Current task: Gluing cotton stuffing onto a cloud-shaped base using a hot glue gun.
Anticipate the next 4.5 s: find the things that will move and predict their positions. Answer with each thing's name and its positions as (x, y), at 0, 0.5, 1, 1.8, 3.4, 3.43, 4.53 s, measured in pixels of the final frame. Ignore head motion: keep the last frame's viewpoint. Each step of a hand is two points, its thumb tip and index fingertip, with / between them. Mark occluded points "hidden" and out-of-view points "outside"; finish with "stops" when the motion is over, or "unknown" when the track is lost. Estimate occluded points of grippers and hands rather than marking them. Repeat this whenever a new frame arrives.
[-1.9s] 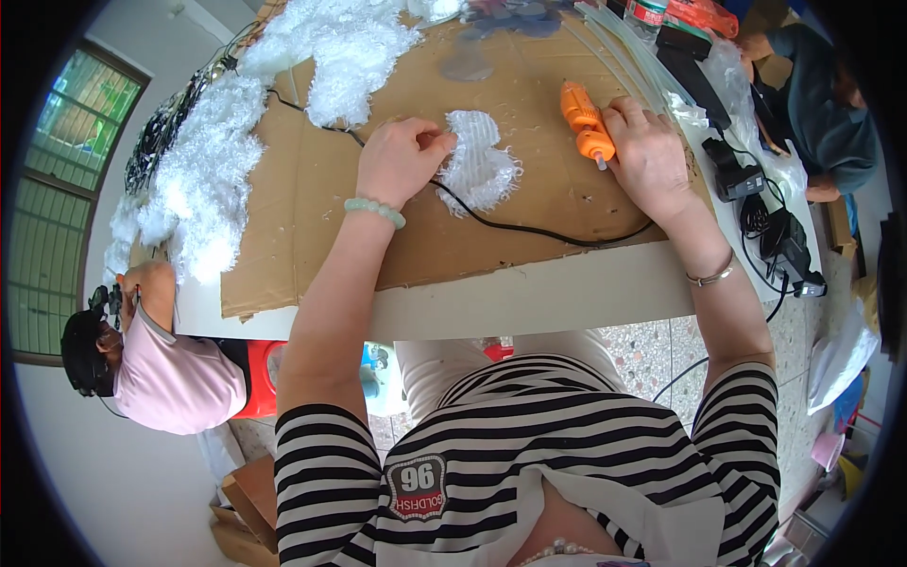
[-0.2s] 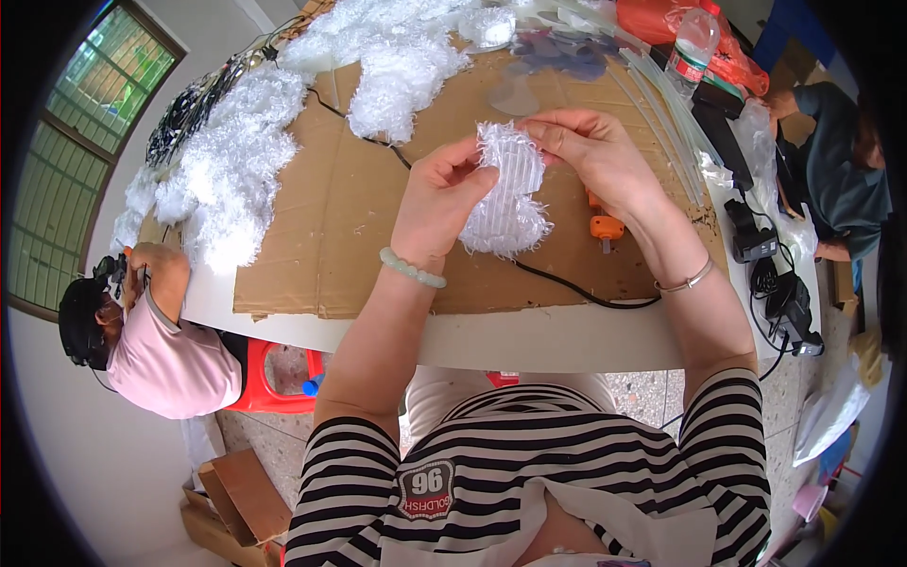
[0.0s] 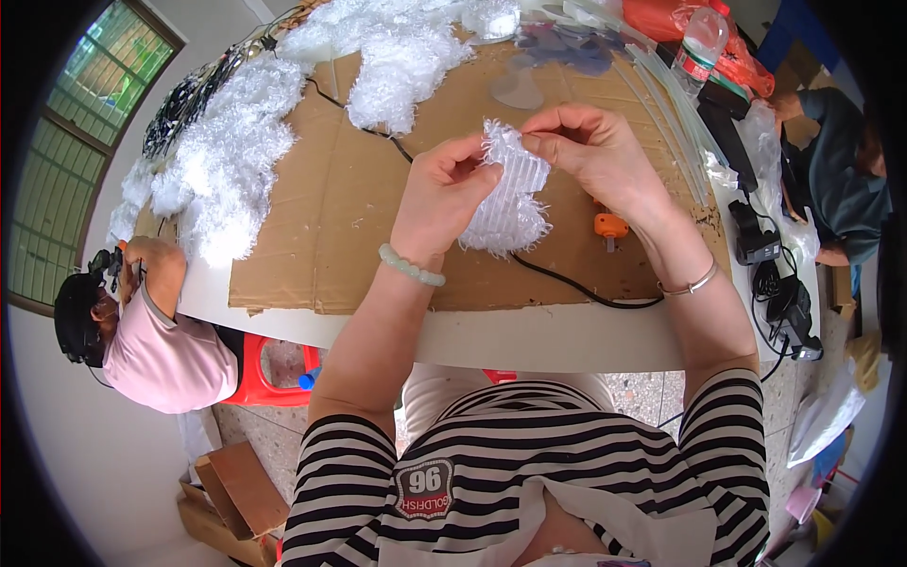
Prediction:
white fluffy cloud-shaped piece: (507, 191) (522, 201) (517, 214) (504, 189) (499, 185) (498, 181) (470, 155)
left hand: (499, 170)/(504, 143) (510, 187)/(517, 164) (510, 183)/(514, 164) (491, 165)/(491, 144) (486, 161)/(481, 143) (483, 160)/(479, 142) (438, 138)/(428, 132)
right hand: (531, 141)/(518, 132) (535, 127)/(526, 135) (528, 147)/(525, 138) (530, 155)/(523, 150) (521, 156)/(517, 165) (522, 154)/(517, 162) (518, 188)/(506, 189)

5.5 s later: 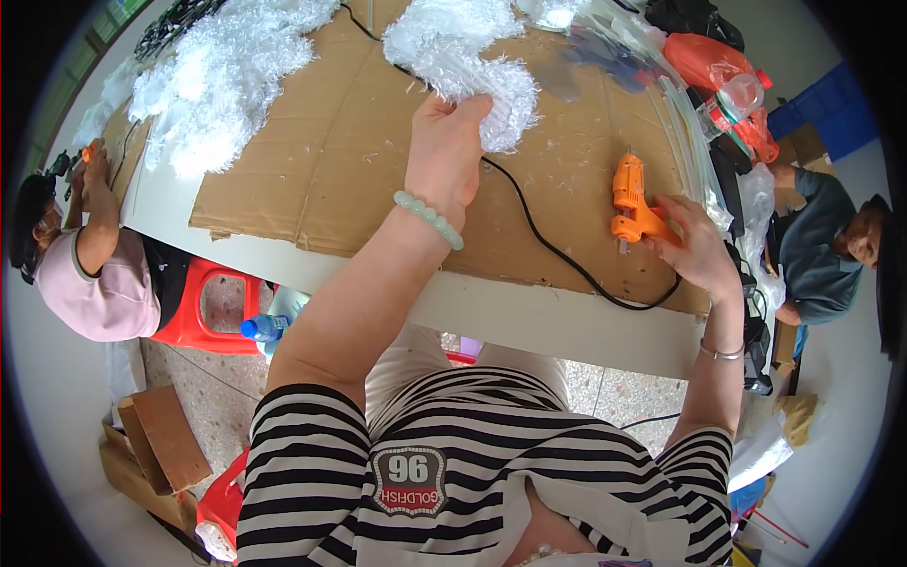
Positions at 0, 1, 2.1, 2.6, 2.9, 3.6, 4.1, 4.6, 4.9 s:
white fluffy cloud-shaped piece: (489, 96) (512, 96) (526, 101) (522, 105) (521, 105) (522, 124) (562, 154) stops
orange hot glue gun: (632, 203) (605, 180) (605, 172) (614, 167) (613, 168) (672, 160) (640, 154) (654, 155) (650, 155)
left hand: (486, 90)/(485, 87) (512, 111)/(523, 107) (522, 116)/(528, 118) (518, 124)/(525, 126) (518, 124)/(525, 128) (520, 123)/(522, 117) (565, 164)/(571, 150) (552, 160)/(557, 145) (553, 163)/(561, 148)
right hand: (658, 244)/(660, 194) (596, 221)/(594, 190) (597, 203)/(604, 186) (603, 202)/(612, 188) (604, 204)/(612, 184) (626, 191)/(632, 173) (590, 180)/(609, 165) (609, 174)/(620, 162) (612, 172)/(615, 163)

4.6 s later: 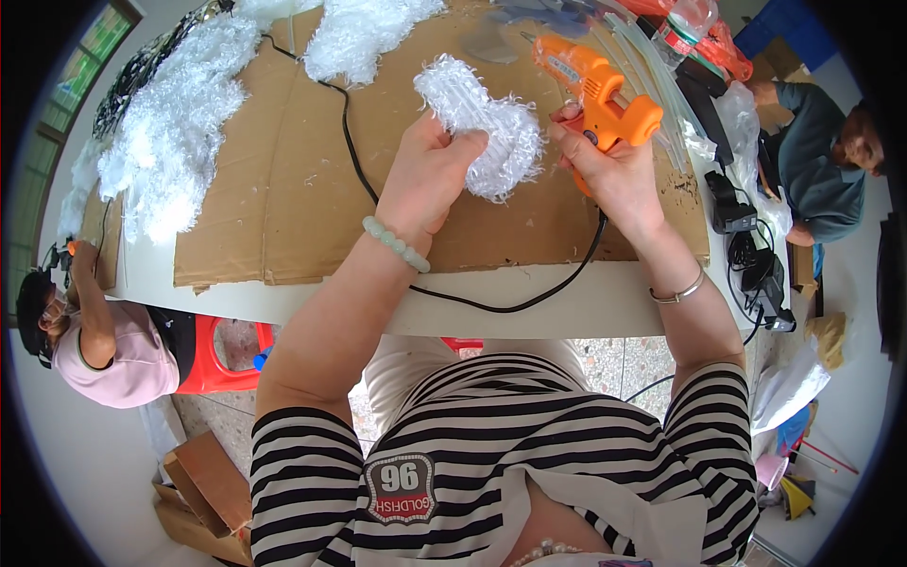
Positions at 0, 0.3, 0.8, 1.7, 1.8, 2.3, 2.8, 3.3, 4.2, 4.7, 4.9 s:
white fluffy cloud-shaped piece: (482, 125) (484, 126) (277, 92) (109, 168) (107, 169) (106, 174) hidden hidden hidden hidden hidden
orange hot glue gun: (598, 94) (592, 95) (611, 103) (594, 110) (589, 111) (583, 114) (580, 112) (571, 114) (586, 107) (606, 138) (606, 138)
white fluffy cloud-shaped fabric cutout: hidden hidden hidden hidden hidden hidden hidden hidden (384, 92) (516, 138) (509, 119)
left hand: (487, 130)/(492, 112) (489, 132)/(496, 114) (275, 92)/(267, 97) (122, 173)/(113, 169) (128, 182)/(126, 173) (182, 166)/(180, 166) (132, 138)/(129, 151) (337, 53)/(327, 51) (335, 32)/(346, 33) (480, 74)/(490, 78) (381, 68)/(396, 68)
right hand: (556, 128)/(565, 112) (557, 125)/(561, 114) (598, 115)/(582, 111) (585, 127)/(570, 123) (582, 127)/(569, 123) (573, 128)/(562, 127) (572, 128)/(560, 129) (554, 136)/(546, 136) (595, 129)/(607, 107) (543, 149)/(541, 102) (526, 93)/(518, 83)

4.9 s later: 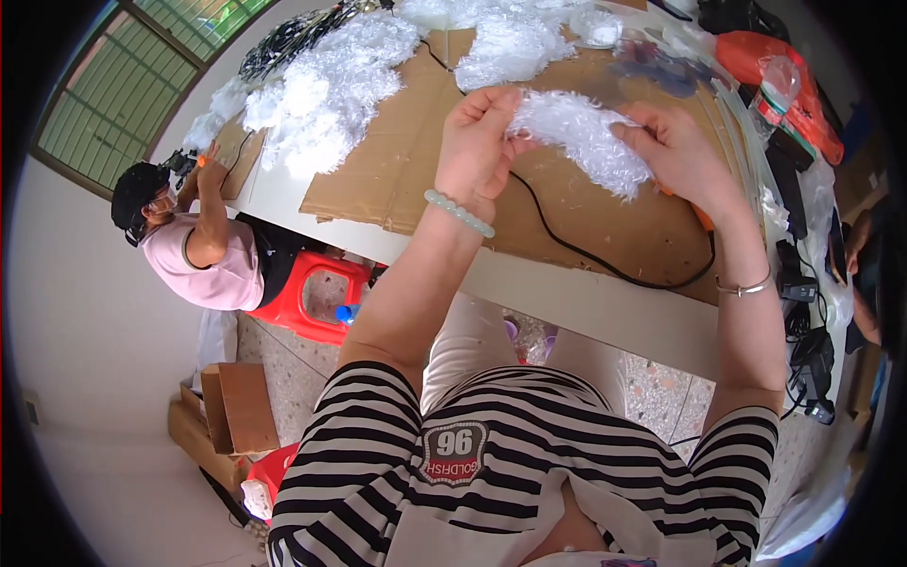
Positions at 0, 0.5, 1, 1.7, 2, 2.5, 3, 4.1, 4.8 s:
white fluffy cloud-shaped fabric cutout: (602, 149) (617, 103) (635, 96) (629, 108) (590, 131) (549, 125) (542, 119) (548, 127) (547, 168)
white fluffy cloud-shaped fabric cutout: (546, 116) (517, 140) (509, 148) (516, 49) hidden hidden hidden hidden hidden
left hand: (513, 90)/(524, 93) (503, 73)/(504, 77) (516, 119)/(524, 109) (592, 118)/(588, 73) (573, 133)/(584, 76) (533, 120)/(554, 92) (478, 81)/(501, 75) (491, 98)/(498, 82) (509, 148)/(517, 133)
right hand: (615, 129)/(614, 123) (628, 87)/(628, 92) (648, 77)/(647, 82) (627, 85)/(629, 66) (591, 90)/(585, 70) (554, 155)/(543, 93) (596, 130)/(582, 135) (608, 138)/(587, 123) (593, 148)/(587, 130)

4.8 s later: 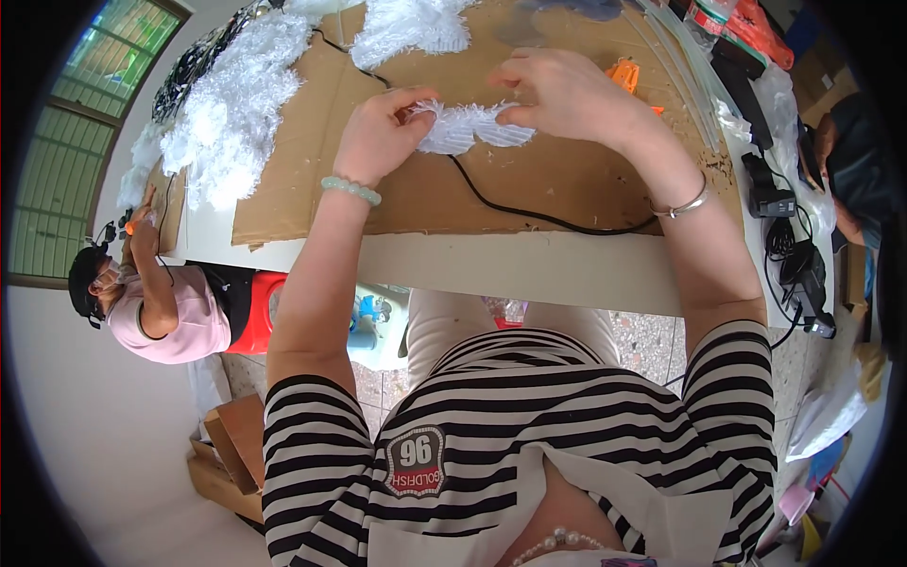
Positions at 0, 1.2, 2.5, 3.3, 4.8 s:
white fluffy cloud-shaped fabric cutout: (468, 128) (475, 120) (467, 106) stops
left hand: (422, 117)/(428, 98) (447, 108)/(445, 103) (419, 58)/(430, 61) (458, 65)/(488, 83) (303, 105)/(272, 69)
right hand: (515, 95)/(503, 77) (524, 125)/(503, 115) (517, 119)/(501, 108) (485, 76)/(482, 70) (486, 123)/(468, 125)

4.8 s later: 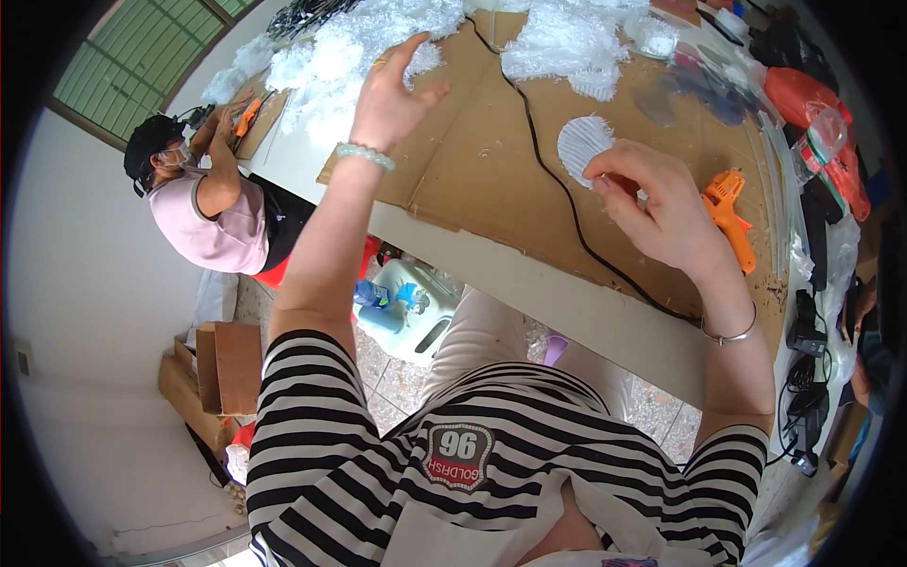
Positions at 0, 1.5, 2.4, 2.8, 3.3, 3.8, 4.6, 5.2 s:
heap of white fluffy pieces: (354, 64) (354, 64) (354, 64) (354, 64) (346, 55) (360, 45) (366, 57) (380, 43)
left hand: (449, 85)/(433, 38) (305, 70)/(313, 25) (405, 15)/outside (310, 44)/(301, 43) (348, 126)/(328, 98) (340, 119)/(354, 93) (333, 125)/(332, 100) (280, 103)/(291, 78)
right hand: (621, 181)/(607, 177) (588, 205)/(587, 200) (593, 229)/(587, 216) (588, 229)/(581, 220) (575, 231)/(571, 226) (574, 236)/(574, 228) (578, 231)/(578, 223) (583, 229)/(580, 226)

